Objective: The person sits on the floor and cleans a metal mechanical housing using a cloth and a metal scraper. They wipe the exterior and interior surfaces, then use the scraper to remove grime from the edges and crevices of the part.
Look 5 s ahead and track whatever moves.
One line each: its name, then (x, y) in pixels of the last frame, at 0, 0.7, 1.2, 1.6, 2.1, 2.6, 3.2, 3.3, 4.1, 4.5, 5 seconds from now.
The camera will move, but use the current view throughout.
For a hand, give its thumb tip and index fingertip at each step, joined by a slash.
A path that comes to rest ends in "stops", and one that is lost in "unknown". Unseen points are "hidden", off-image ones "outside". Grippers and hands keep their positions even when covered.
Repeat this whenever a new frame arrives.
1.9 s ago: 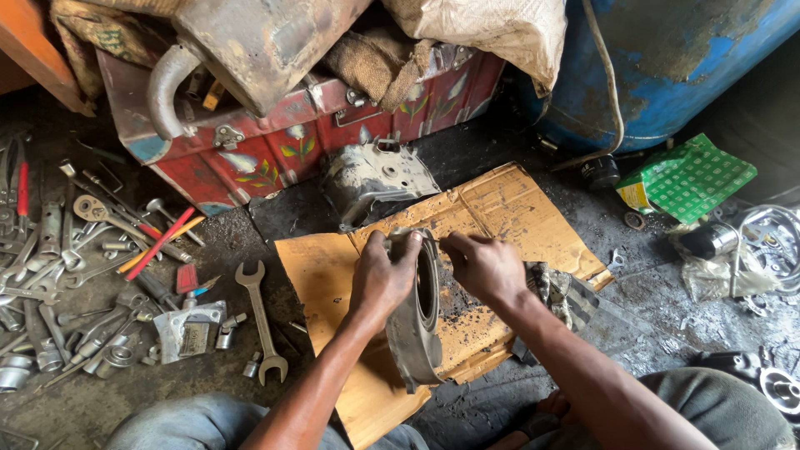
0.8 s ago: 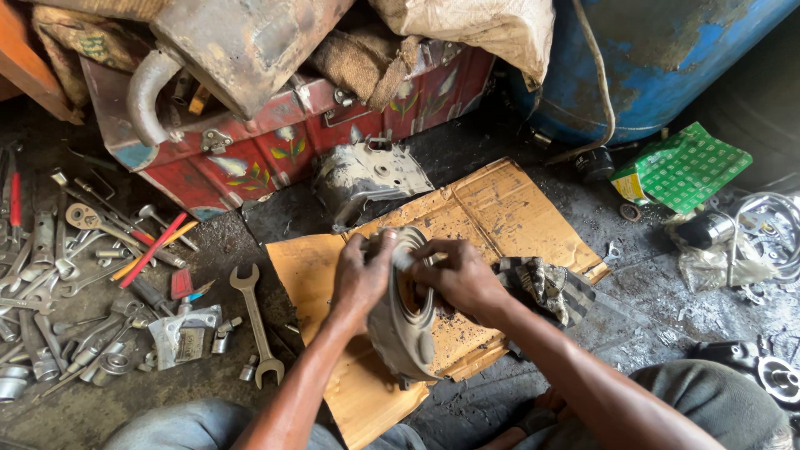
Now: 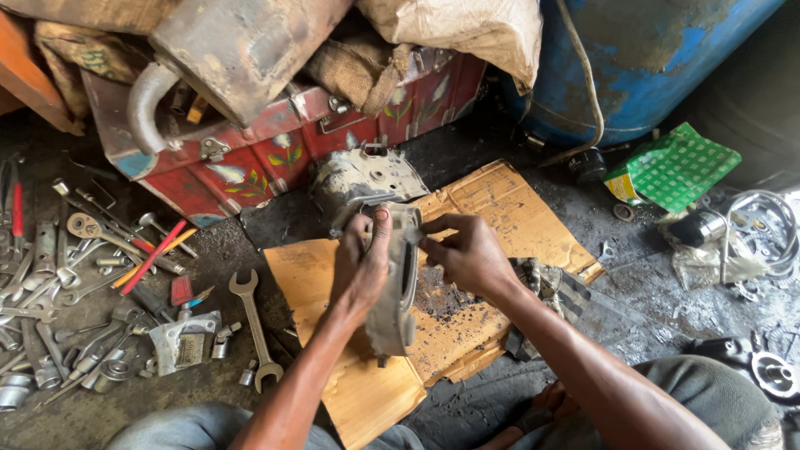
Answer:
gray ring-shaped metal housing: (392, 281) (397, 277) (398, 271) (400, 245) (414, 244) (417, 241) (415, 245) (413, 243) (417, 238) (428, 251) (429, 250)
flat metal scraper blade: (425, 234) (428, 289) (424, 255) (458, 258) (449, 254) (463, 253) (452, 250) (466, 250) (502, 186) (478, 211) (477, 212)
left hand: (383, 213)/(382, 243) (393, 232)/(384, 223) (381, 224)/(359, 222) (372, 229)/(367, 223) (426, 271)/(410, 220) (421, 265)/(398, 215) (414, 260)/(409, 222) (414, 268)/(399, 219) (429, 261)/(402, 230) (447, 271)/(418, 235) (452, 272)/(424, 254)
right hand: (424, 252)/(420, 237) (429, 291)/(427, 296) (440, 261)/(430, 268) (468, 268)/(457, 248) (460, 267)/(460, 264) (467, 261)/(468, 260) (464, 252)/(464, 249) (467, 251)/(466, 248) (504, 206)/(494, 209) (461, 217)/(462, 236) (456, 220)/(459, 233)

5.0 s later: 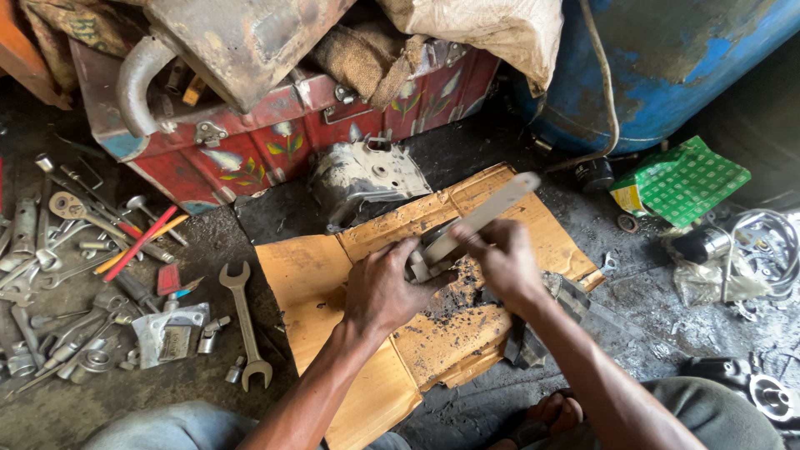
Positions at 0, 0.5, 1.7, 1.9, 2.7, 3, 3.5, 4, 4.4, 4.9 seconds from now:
flat metal scraper blade: (482, 217) (472, 214) (485, 209) (479, 222) (503, 214) (503, 212) (501, 208) (501, 206) (525, 199) (503, 184)
left hand: (455, 280)/(425, 259) (447, 276)/(425, 247) (453, 287)/(430, 264) (452, 282)/(429, 259) (446, 284)/(430, 258) (440, 281)/(426, 258) (457, 281)/(429, 254) (457, 284)/(427, 251) (452, 279)/(423, 249) (451, 285)/(416, 238)
right hand: (460, 225)/(462, 238) (459, 227)/(453, 226) (454, 233)/(463, 248) (456, 237)/(456, 246) (465, 227)/(466, 229) (458, 222)/(473, 245) (467, 238)/(469, 245) (471, 230)/(473, 241) (488, 213)/(494, 230) (469, 221)/(467, 232)

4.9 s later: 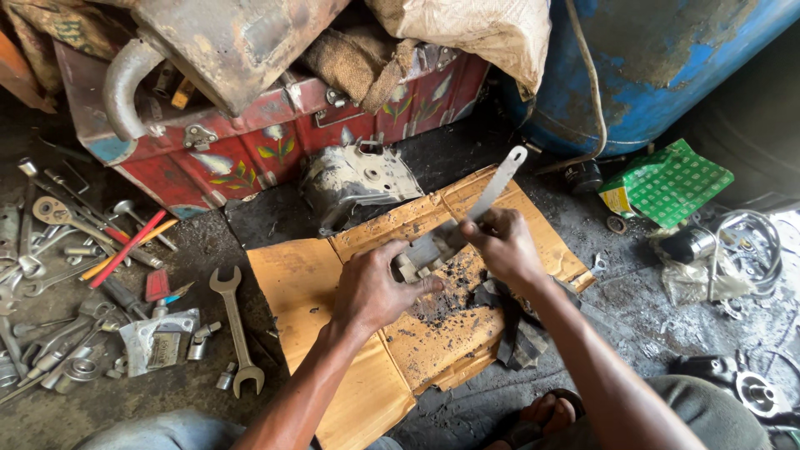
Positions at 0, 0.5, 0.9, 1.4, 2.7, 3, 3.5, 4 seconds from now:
gray ring-shaped metal housing: (426, 252) (432, 254) (425, 251) (366, 258) (414, 268) (407, 270) (406, 257) (379, 242)
flat metal scraper blade: (495, 188) (498, 188) (497, 190) (541, 191) (501, 189) (471, 200) (493, 180) (485, 182)
left hand: (444, 289)/(408, 242) (437, 293)/(407, 237) (433, 286)/(407, 242) (383, 279)/(353, 209) (417, 235)/(424, 228) (405, 221)/(427, 234) (406, 209)/(405, 236) (381, 210)/(383, 217)
right hand: (462, 224)/(460, 235) (467, 226)/(463, 231) (474, 225)/(471, 229) (501, 206)/(496, 220) (455, 228)/(456, 233) (447, 227)/(444, 216) (448, 225)/(447, 218) (444, 214)/(443, 228)

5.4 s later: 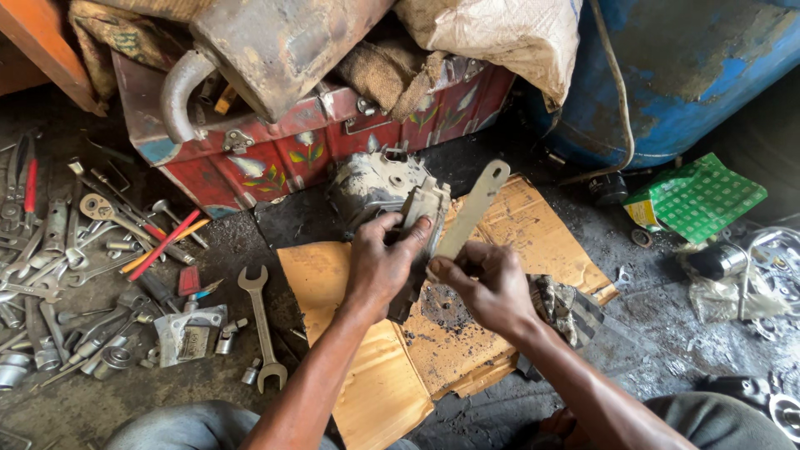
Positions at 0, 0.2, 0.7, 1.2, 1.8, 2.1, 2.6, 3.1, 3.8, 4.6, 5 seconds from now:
gray ring-shaped metal housing: (418, 250) (417, 249) (419, 250) (419, 253) (416, 265) (418, 265) (419, 267) (416, 265) (417, 266) (395, 266) (405, 263)
flat metal scraper blade: (471, 215) (490, 203) (498, 183) (488, 178) (467, 215) (571, 173) (529, 180) (511, 178) (518, 179) (453, 270) (428, 289)
left hand: (427, 222)/(427, 230) (429, 219)/(425, 234) (420, 219)/(425, 238) (416, 222)/(426, 240) (422, 228)/(433, 243) (418, 239)/(423, 256) (416, 238)/(418, 262) (414, 237)/(407, 268) (419, 234)/(411, 263) (365, 215)/(383, 227) (388, 217)/(392, 250)
right hand: (445, 252)/(441, 247) (450, 252)/(450, 253) (451, 236)/(450, 239) (445, 232)/(441, 227) (463, 251)/(461, 239) (513, 204)/(516, 203) (480, 221)/(479, 228) (478, 228)/(476, 225) (481, 228)/(478, 221) (421, 283)/(415, 285) (401, 305)/(391, 299)

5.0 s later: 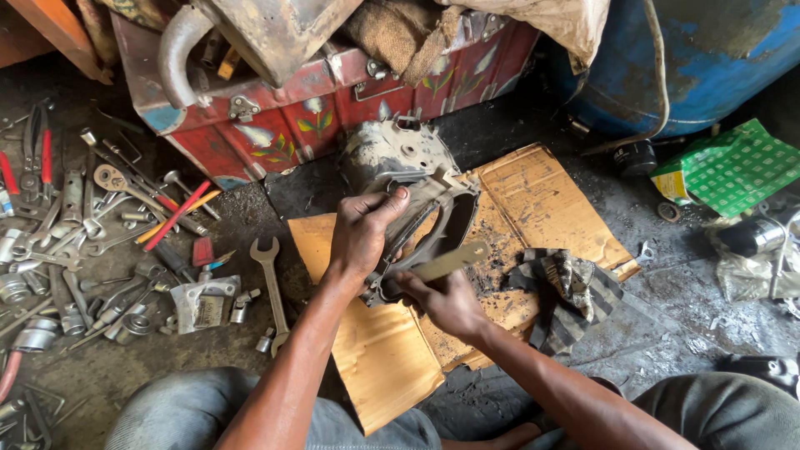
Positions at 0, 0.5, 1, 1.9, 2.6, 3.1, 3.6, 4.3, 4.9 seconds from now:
gray ring-shaped metal housing: (421, 235) (417, 233) (412, 222) (407, 218) (405, 214) (404, 215) (410, 223) (426, 233) (419, 233)
flat metal scraper blade: (444, 264) (495, 243) (474, 274) (487, 261) (467, 271) (465, 277) (462, 277) (444, 265) (480, 250)
left hand: (404, 187)/(408, 222) (389, 181)/(405, 197) (364, 168)/(383, 188) (359, 173)/(381, 189) (356, 172)/(375, 191) (356, 174)/(375, 187) (372, 174)/(389, 195) (388, 185)/(406, 197) (355, 180)/(379, 193)
right hand: (416, 279)/(406, 273) (464, 253)/(462, 257) (433, 281)/(434, 278) (439, 266)/(437, 265) (413, 275)/(414, 270) (411, 281)/(409, 274) (411, 279)/(403, 274) (408, 276)/(401, 270) (440, 269)/(432, 260)

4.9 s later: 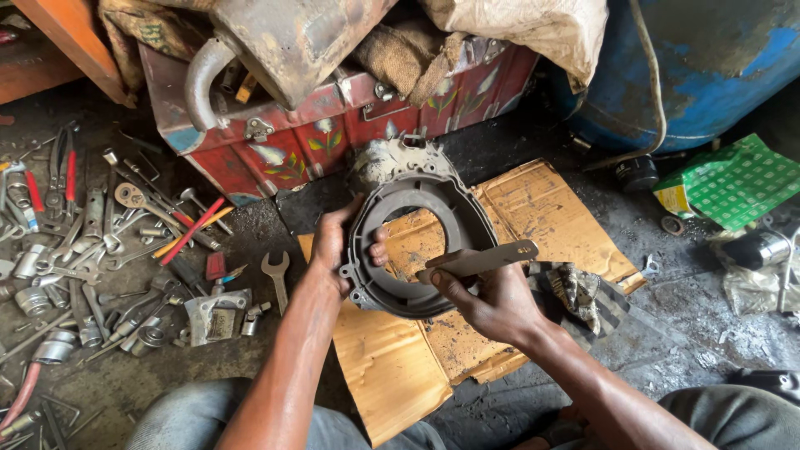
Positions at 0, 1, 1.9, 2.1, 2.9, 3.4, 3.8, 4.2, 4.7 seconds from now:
gray ring-shaped metal housing: (419, 245) (447, 296) (412, 264) (401, 269) (408, 282) (417, 278) (417, 277) (415, 278) (421, 268)
flat metal scraper blade: (478, 261) (475, 234) (496, 227) (484, 245) (448, 267) (452, 267) (446, 291) (443, 300) (461, 262)
left hand: (357, 195)/(380, 207) (399, 230)/(419, 248) (375, 201)/(404, 212) (406, 228)/(405, 239) (421, 209)/(412, 252) (447, 209)/(423, 233) (439, 208)/(419, 242) (438, 208)/(419, 239) (440, 200)/(429, 239)
right hand: (439, 280)/(431, 272) (450, 234)/(448, 232) (482, 237)/(470, 228) (480, 249)/(464, 233) (473, 280)/(454, 258) (463, 282)/(455, 273) (462, 295)/(444, 283) (458, 305)/(443, 295) (476, 274)/(461, 257)

